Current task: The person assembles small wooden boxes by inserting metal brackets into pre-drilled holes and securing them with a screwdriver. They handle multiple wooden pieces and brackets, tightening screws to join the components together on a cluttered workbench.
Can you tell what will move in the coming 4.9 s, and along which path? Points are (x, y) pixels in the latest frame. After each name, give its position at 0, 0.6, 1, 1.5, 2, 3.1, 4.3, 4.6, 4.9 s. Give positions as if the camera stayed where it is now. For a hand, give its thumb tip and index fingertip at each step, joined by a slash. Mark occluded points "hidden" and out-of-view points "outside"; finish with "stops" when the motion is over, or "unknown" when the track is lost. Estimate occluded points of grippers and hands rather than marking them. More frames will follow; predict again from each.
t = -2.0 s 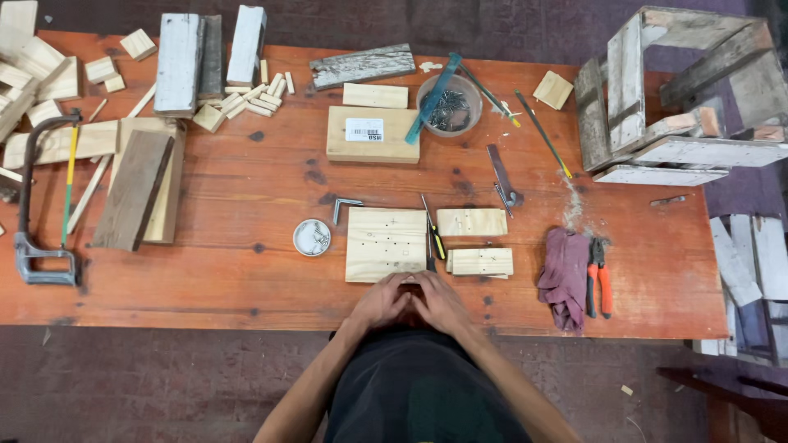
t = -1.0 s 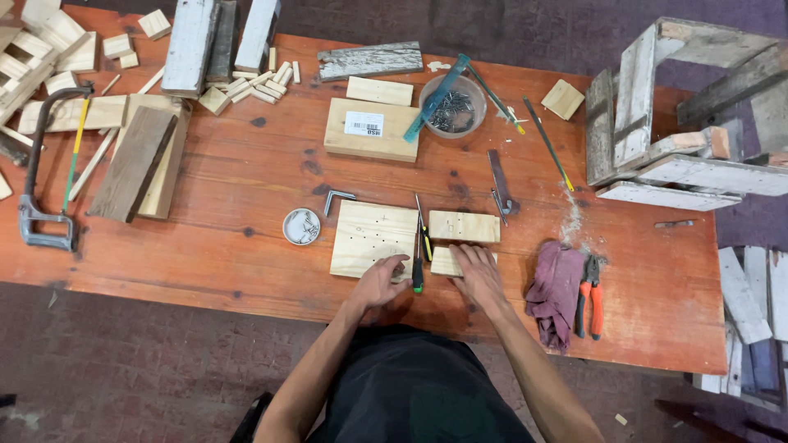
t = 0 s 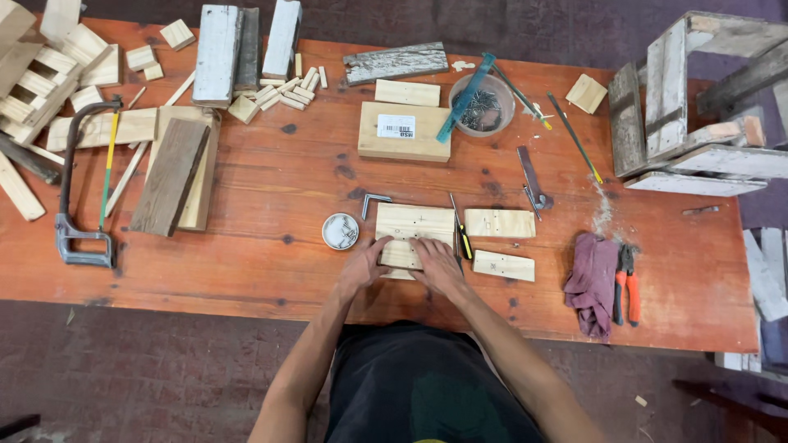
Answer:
small pale wooden plank: (406, 253) (410, 250) (413, 238) stops
left hand: (392, 271)/(393, 238) (396, 257)/(394, 246) (400, 266)/(398, 252) (382, 247)/(365, 221) (368, 219)/(354, 216) (411, 242)/(412, 245) (409, 251)/(399, 256) (408, 251)/(399, 257) (397, 257)/(393, 256)
right hand: (412, 274)/(410, 240) (405, 274)/(427, 250) (414, 264)/(430, 231) (426, 259)/(419, 229) (411, 251)/(418, 225) (419, 220)/(414, 215) (412, 227)/(409, 224) (412, 229)/(409, 223) (414, 231)/(421, 217)

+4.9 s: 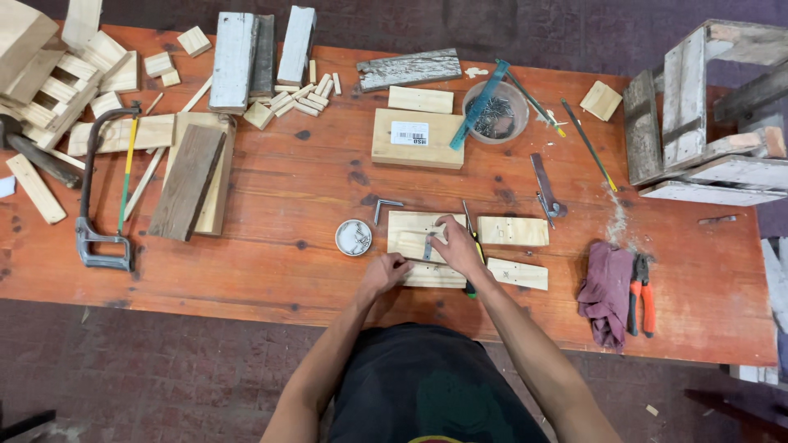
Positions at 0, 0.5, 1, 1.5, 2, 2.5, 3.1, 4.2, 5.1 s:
yellow and black screwdriver: (474, 239) (474, 239) (474, 239) (474, 239) (478, 240) (499, 229) (457, 246) (440, 251) hidden
left hand: (412, 265)/(407, 263) (343, 247)/(350, 233) (356, 240)/(357, 239) (393, 243)/(396, 242) (423, 252)/(425, 245) (429, 252)/(434, 247) (429, 254)/(434, 250) (428, 256)/(432, 251) (442, 253)/(439, 240)
right hand: (430, 240)/(437, 226) (382, 258)/(384, 255) (400, 264)/(401, 261) (467, 267)/(467, 263) (476, 255)/(486, 254) (507, 236)/(511, 222) (463, 247)/(463, 239) (458, 253)/(446, 249) (437, 248)/(448, 237)

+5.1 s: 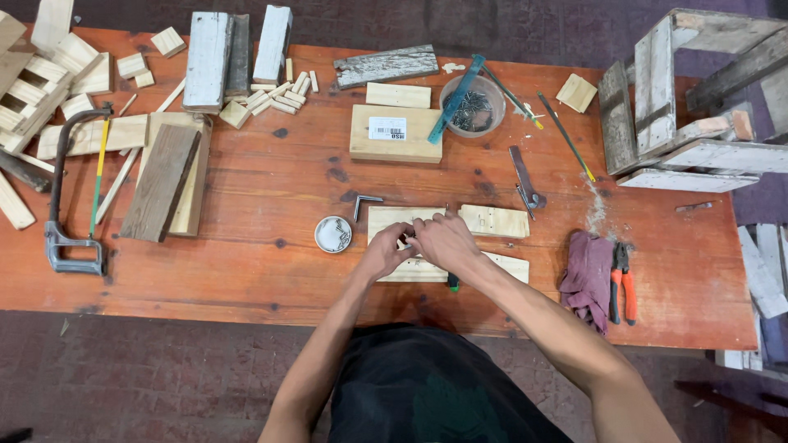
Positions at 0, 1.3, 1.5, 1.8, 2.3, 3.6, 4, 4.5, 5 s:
left hand: (418, 247)/(415, 235) (418, 254)/(416, 243) (417, 253)/(415, 240) (413, 249)/(417, 244) (414, 251)/(417, 243) (412, 248)/(405, 238) (409, 248)/(408, 245) (412, 249)/(403, 248) (408, 251)/(400, 257)
right hand: (412, 241)/(422, 230) (415, 245)/(420, 235) (411, 244)/(430, 245) (418, 245)/(420, 240) (415, 250)/(418, 239) stops

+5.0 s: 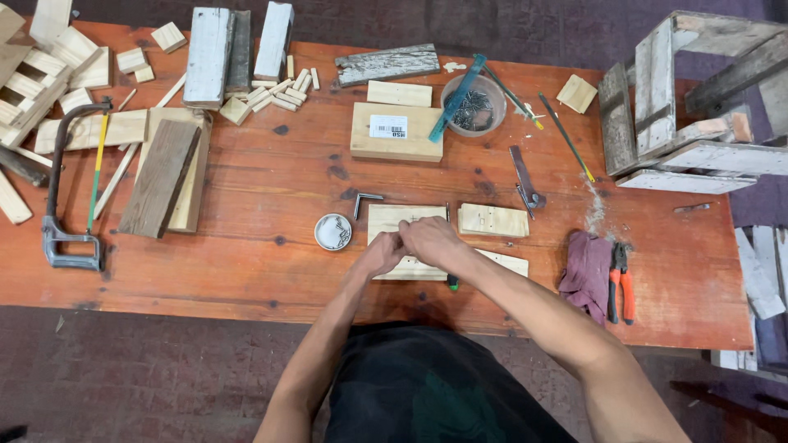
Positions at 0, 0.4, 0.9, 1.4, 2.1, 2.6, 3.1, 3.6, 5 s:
right hand: (411, 245)/(413, 236) (395, 229)/(413, 237) (407, 242)/(406, 234) (395, 236)/(411, 239) (398, 246)/(403, 232) (389, 228)/(400, 231) (387, 237)/(398, 224) (399, 241)/(403, 232) (403, 236)/(409, 231)

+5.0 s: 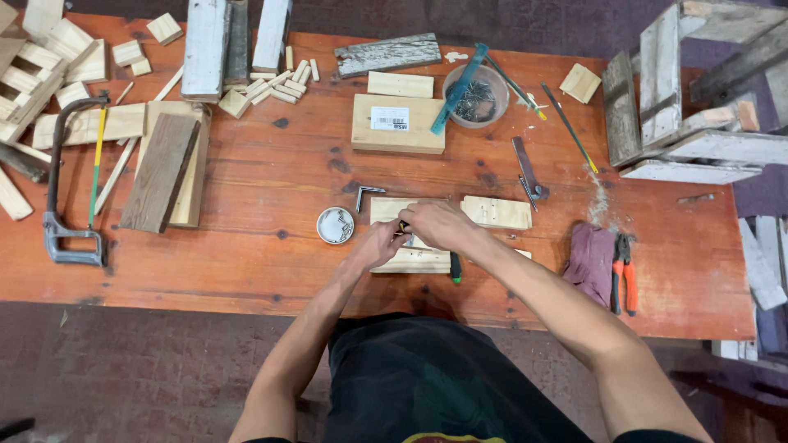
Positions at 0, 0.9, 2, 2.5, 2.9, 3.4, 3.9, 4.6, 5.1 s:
small pale wooden plank: (416, 240) (417, 242) (414, 243) (412, 239) (413, 237) (404, 241) stops
yellow and black screwdriver: (403, 226) (406, 220) hidden (418, 221) (474, 234) (439, 235) stops
left hand: (406, 237)/(400, 235) (410, 232)/(405, 229) (413, 234)/(404, 227) (412, 240)/(410, 223) (409, 261)/(403, 221) (398, 259)/(394, 226) (368, 238)/(364, 222) (344, 235)/(340, 233) (364, 229)/(364, 225)
right hand: (407, 230)/(413, 225) (405, 223)/(416, 221) (409, 231)/(414, 218) (415, 227)/(428, 223) (495, 238)/(491, 251) (448, 254)/(454, 251) (435, 257)/(448, 253) (437, 256)/(447, 252) (447, 253)/(457, 249)

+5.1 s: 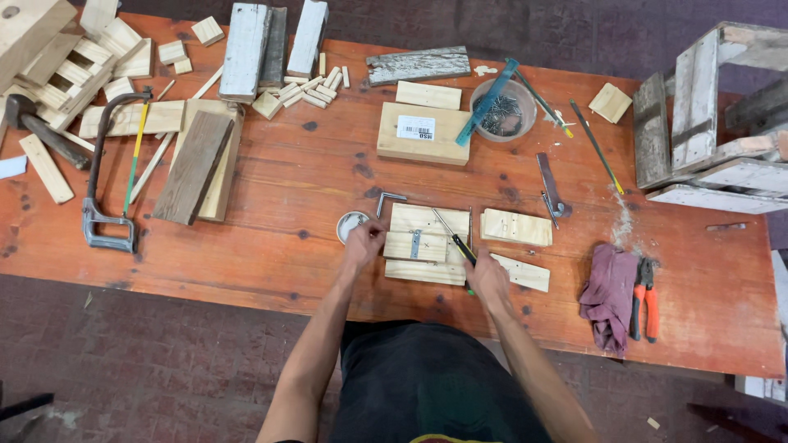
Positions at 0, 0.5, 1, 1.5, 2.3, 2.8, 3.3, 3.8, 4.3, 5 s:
yellow and black screwdriver: (457, 240) (460, 239) (460, 242) (446, 235) (436, 235) (427, 233) (429, 231) (427, 231) (424, 233) (419, 231)
left hand: (385, 233)/(385, 229) (413, 243)/(414, 237) (415, 242)/(416, 238) (416, 243)/(415, 238) (415, 243)/(414, 239) (415, 244)/(416, 240) (416, 246)/(414, 239) (415, 245)/(414, 239) (415, 244)/(416, 238) (408, 240)/(410, 226)
right hand: (467, 262)/(477, 260) (474, 255)/(478, 247) (474, 250)/(476, 237) (459, 242)/(455, 228) (448, 239)/(444, 230) (433, 236)/(435, 229) (438, 237)/(437, 227) (435, 236)/(435, 228) (433, 236)/(432, 228) (424, 235)/(427, 228)

